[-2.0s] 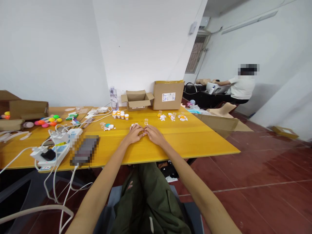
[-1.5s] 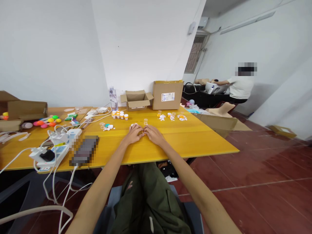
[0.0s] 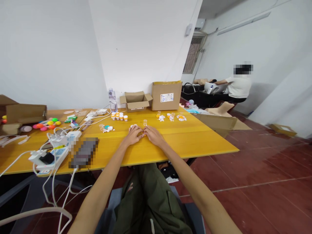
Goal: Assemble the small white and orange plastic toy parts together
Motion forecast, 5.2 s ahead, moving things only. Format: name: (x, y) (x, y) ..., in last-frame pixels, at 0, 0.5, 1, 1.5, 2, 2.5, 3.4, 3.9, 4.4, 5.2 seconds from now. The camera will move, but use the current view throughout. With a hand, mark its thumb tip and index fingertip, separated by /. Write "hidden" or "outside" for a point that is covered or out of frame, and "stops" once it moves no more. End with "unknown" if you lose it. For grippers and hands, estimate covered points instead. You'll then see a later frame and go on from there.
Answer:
left hand: (144, 135)/(145, 134) (144, 135)/(145, 133) (144, 135)/(145, 133) (137, 133)/(140, 129) (132, 130)/(134, 126) (135, 132)/(138, 133) (135, 127)/(135, 129) (136, 128)/(136, 131) (133, 132)/(135, 132) (134, 131)/(135, 131)
right hand: (143, 133)/(142, 135) (143, 132)/(143, 134) (148, 130)/(146, 130) (148, 131)/(146, 128) (148, 131)/(146, 128) (145, 131)/(143, 127) (150, 129)/(146, 129) (150, 129)/(146, 128) (150, 130)/(147, 129) (142, 137)/(142, 135)

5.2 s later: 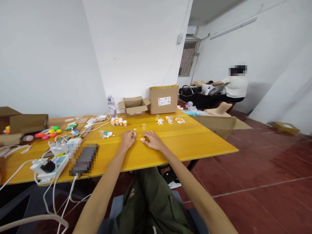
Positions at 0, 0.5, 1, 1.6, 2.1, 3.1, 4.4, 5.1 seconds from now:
white round toy cap: (135, 131) (136, 132) (141, 134) (142, 137) stops
left hand: (134, 136)/(135, 136) (136, 131)/(136, 133) (142, 135)/(141, 136) (142, 137)/(143, 137) (143, 138)/(143, 139) (143, 138)/(142, 139) (143, 139)/(144, 141) (142, 140)/(144, 139)

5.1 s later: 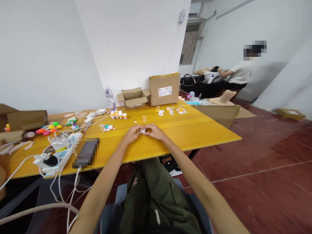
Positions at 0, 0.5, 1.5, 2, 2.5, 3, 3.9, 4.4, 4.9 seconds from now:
left hand: (142, 132)/(144, 131) (142, 132)/(145, 129) (142, 133)/(146, 128) (137, 134)/(141, 125) (132, 133)/(133, 129) (131, 131)/(135, 130) (135, 131)/(136, 131) (134, 132)/(134, 132) (136, 129)/(133, 131)
right hand: (142, 134)/(141, 131) (141, 133)/(142, 131) (142, 132)/(141, 130) (142, 132)/(141, 128) (142, 133)/(140, 129) (144, 130)/(142, 131) (152, 129)/(150, 130) (149, 133)/(148, 132) (151, 134)/(150, 136)

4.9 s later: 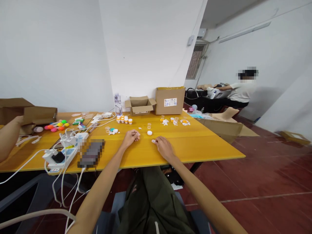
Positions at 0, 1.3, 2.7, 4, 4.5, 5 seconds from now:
small white toy piece: (154, 141) (141, 135) stops
right hand: (155, 142)/(153, 143) (140, 135)/(140, 136) stops

